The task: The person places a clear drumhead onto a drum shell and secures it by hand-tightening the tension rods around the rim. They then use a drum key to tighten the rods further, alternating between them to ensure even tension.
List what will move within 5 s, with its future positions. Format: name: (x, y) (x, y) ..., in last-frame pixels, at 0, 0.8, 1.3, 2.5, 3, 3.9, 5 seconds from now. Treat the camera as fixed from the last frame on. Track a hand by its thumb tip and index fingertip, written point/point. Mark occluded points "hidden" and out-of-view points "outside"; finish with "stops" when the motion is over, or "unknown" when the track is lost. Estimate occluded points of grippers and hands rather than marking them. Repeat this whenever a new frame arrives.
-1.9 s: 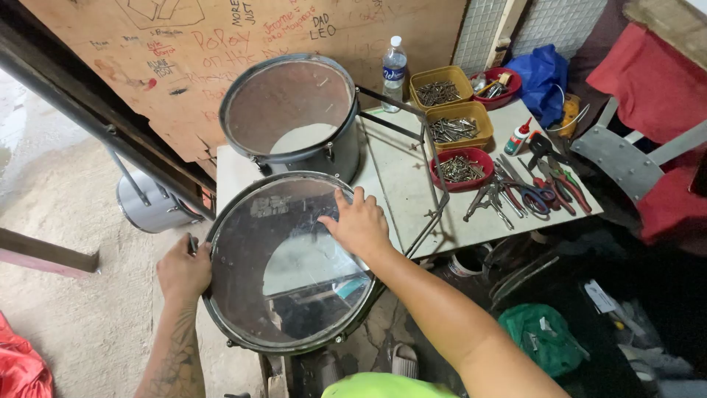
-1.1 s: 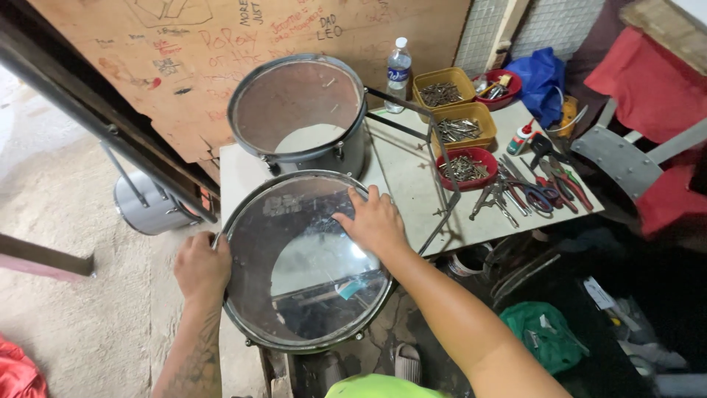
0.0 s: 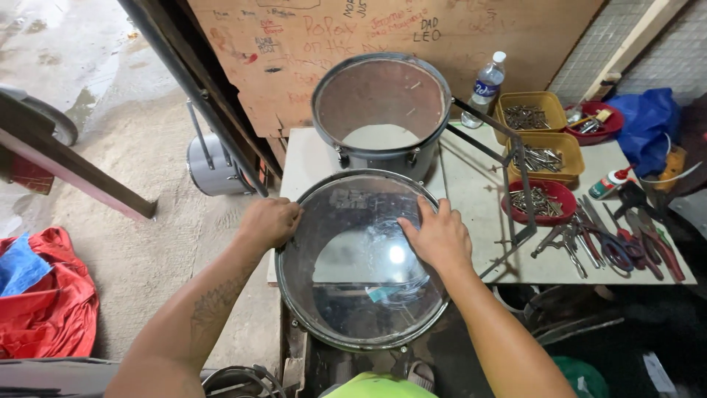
small metal drum key: (296, 208) (275, 224) (289, 236) (269, 237) (268, 239) (281, 329) (268, 318)
left hand: (300, 213)/(290, 216) (312, 244)/(289, 221) (309, 234)/(294, 239) (271, 238)/(273, 229) (271, 236)/(273, 234) (290, 327)/(291, 330) (283, 319)/(276, 310)

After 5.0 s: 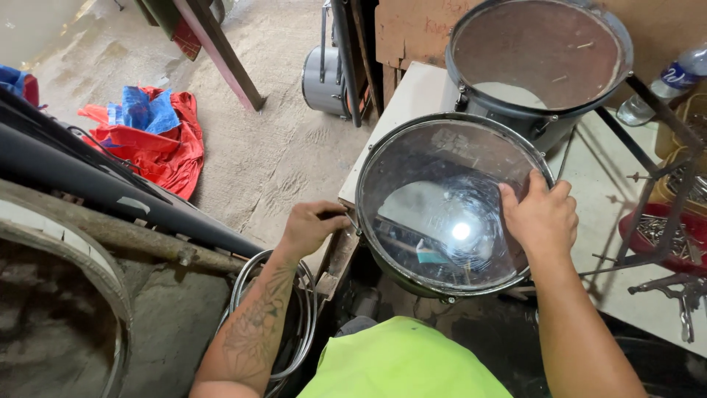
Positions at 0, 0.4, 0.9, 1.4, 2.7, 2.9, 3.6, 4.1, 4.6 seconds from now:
large drum with clear head and metal rim: (453, 206) (455, 206) (458, 204) (451, 203) (456, 212) (458, 225) (481, 239) (521, 211) (557, 204)
smaller drum with black rim: (538, 62) (538, 62) (538, 62) (538, 62) (538, 62) (538, 62) (538, 62) (538, 62) (457, 54)
small metal drum key: (337, 214) (350, 223) (355, 224) (353, 225) hidden hidden hidden hidden hidden
left hand: (349, 221)/(346, 211) (359, 221)/(349, 208) (360, 222)/(358, 207) (360, 224)/(356, 212) (351, 227)/(368, 206) (371, 266)/(368, 235) (409, 299)/(386, 272) (471, 287)/(450, 254) (459, 132)/(448, 110)
right hand: (504, 186)/(535, 175) (504, 185)/(536, 174) (505, 183)/(537, 174) (491, 221)/(517, 199) (361, 257)/(367, 247) (374, 281)/(384, 279) (430, 325)/(441, 314) (504, 303)/(516, 293) (562, 299)/(581, 291)

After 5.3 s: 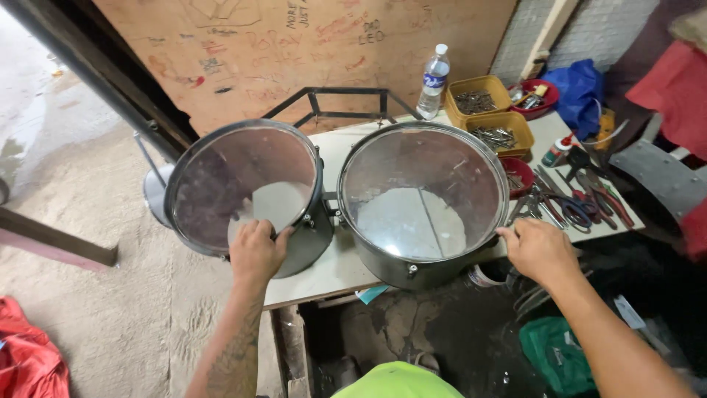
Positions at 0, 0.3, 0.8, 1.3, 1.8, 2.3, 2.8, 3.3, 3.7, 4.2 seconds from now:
large drum with clear head and metal rim: (423, 197) (407, 194) (404, 194) stops
smaller drum with black rim: (245, 192) (222, 210) (216, 210) (217, 214) (215, 219) (223, 215) (222, 216) (223, 217) (226, 218) (220, 221)
small metal drum key: (508, 227) (487, 210) (493, 210) (486, 204) (486, 196) (490, 221) (487, 212) (481, 212) (483, 207) (484, 197)
left hand: (290, 231)/(269, 240) (279, 243)/(258, 257) stops
right hand: (502, 230)/(524, 249) (488, 205)/(494, 231) (473, 223)/(488, 206) (464, 201)/(488, 194) (491, 190)/(493, 196) (495, 227)/(492, 221) (483, 231)/(493, 193) (468, 220)/(486, 198) (463, 213)/(486, 200) (471, 192)/(485, 196)

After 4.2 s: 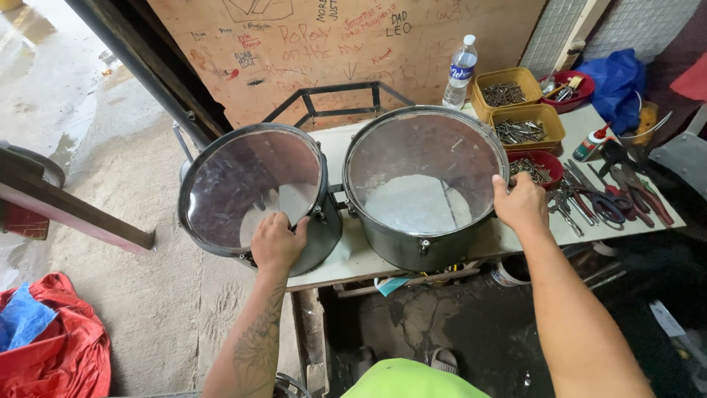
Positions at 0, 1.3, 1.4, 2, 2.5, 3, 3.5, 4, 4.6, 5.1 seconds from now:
large drum with clear head and metal rim: (425, 179) (425, 179) (425, 179) (424, 180) (425, 177) (430, 169) (426, 165) (419, 155) stops
smaller drum with black rim: (255, 193) (254, 192) (253, 192) (251, 191) (251, 189) (263, 181) (264, 182) (262, 178) (253, 181) (251, 183)
small metal drum key: (510, 185) (506, 207) (506, 204) (495, 207) (507, 209) (517, 193) (507, 189) (494, 177) (494, 167) (491, 166)
left hand: (308, 221)/(285, 231) (308, 219)/(286, 232) (309, 220)/(286, 232) (308, 221)/(286, 232) (308, 220)/(293, 229) (315, 217)/(293, 232) (308, 220)/(287, 233) (315, 213)/(298, 220) stops
right hand: (497, 179)/(512, 184) (476, 209)/(522, 223) (479, 205)/(522, 217) (493, 204)/(509, 221) (506, 220)/(510, 210) (505, 209)/(519, 168) (497, 200)/(507, 163) (487, 183)/(485, 169) (487, 177)/(488, 168) (487, 178)/(484, 168)

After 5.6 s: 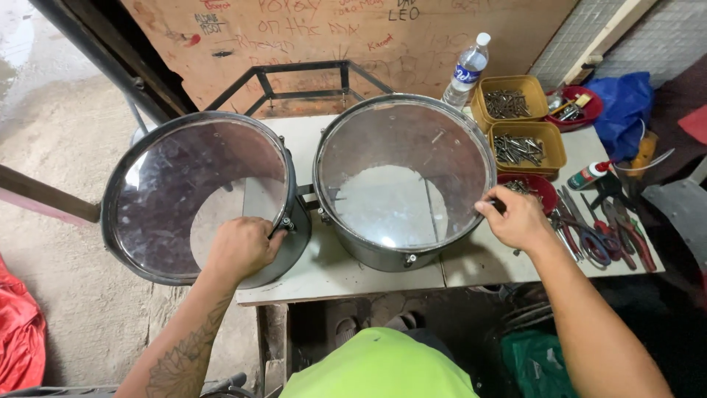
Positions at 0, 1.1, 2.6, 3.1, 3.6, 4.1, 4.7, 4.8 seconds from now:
small metal drum key: (490, 202) (496, 162) (426, 239) (426, 239) (424, 237) (428, 239) stops
left hand: (281, 237)/(263, 241) (292, 246)/(271, 245) stops
right hand: (480, 207)/(484, 203) (496, 163)/(498, 170) (425, 245)/(425, 243) (428, 240)/(427, 247) (433, 248)/(427, 249) (430, 246)/(434, 229) (425, 248)/(447, 241) (425, 246)/(449, 243)

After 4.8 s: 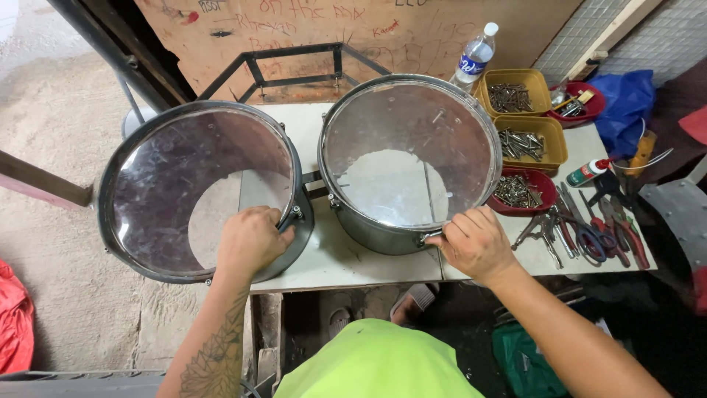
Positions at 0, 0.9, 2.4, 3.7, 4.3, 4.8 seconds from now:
smaller drum with black rim: (200, 192) (200, 193) (205, 190) (209, 193) (220, 190) (222, 188)
small metal drum key: (431, 234) (434, 239) (417, 233) (512, 140) (477, 103) (472, 101)
left hand: (295, 232)/(272, 232) (298, 230)/(274, 231) (291, 228)/(273, 234) (291, 222)/(263, 230) (291, 222)/(255, 239) (293, 221)/(256, 239)
right hand: (429, 238)/(453, 236) (456, 253)/(446, 245) (404, 236)/(431, 239) (512, 147)/(519, 129) (479, 103)/(472, 102) (481, 105)/(467, 106)

